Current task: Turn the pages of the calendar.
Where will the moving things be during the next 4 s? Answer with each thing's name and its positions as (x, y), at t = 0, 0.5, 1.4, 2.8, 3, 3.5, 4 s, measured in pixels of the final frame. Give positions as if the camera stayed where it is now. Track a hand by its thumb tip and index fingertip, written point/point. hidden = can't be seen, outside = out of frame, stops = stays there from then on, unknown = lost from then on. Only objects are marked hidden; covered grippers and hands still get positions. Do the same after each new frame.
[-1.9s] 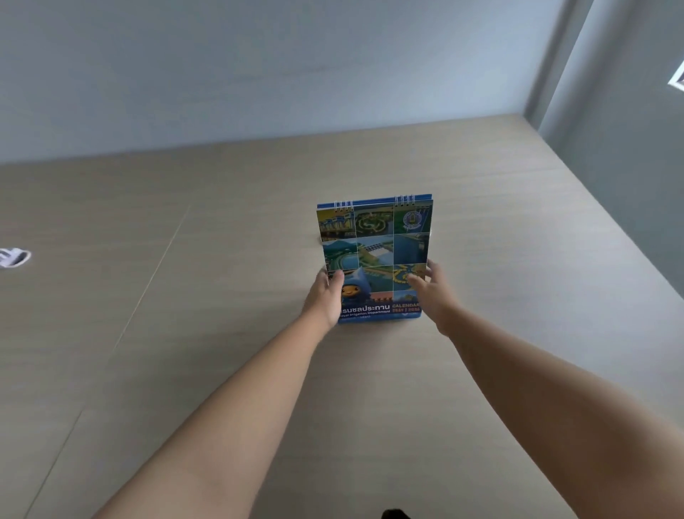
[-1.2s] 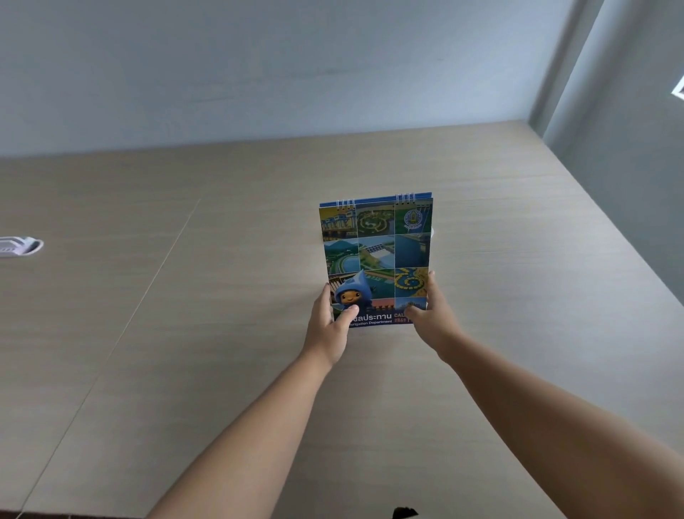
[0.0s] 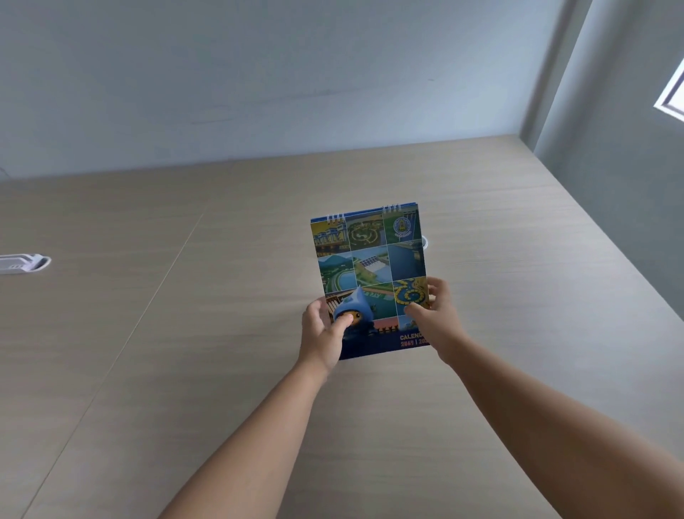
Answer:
blue spiral-bound desk calendar: (371, 279) (364, 270) (370, 267) (369, 269) (370, 269) (368, 265) (376, 246)
left hand: (349, 315)/(332, 301) (279, 178)/(285, 174) (349, 275)/(343, 248) (312, 222)/(309, 220) (329, 249)/(327, 248) (320, 198)/(323, 220) (329, 180)/(335, 217)
right hand: (409, 306)/(420, 282) (452, 141)/(431, 128) (395, 284)/(414, 238) (410, 168)/(424, 139) (406, 209)/(406, 206) (415, 195)/(407, 210) (420, 175)/(419, 194)

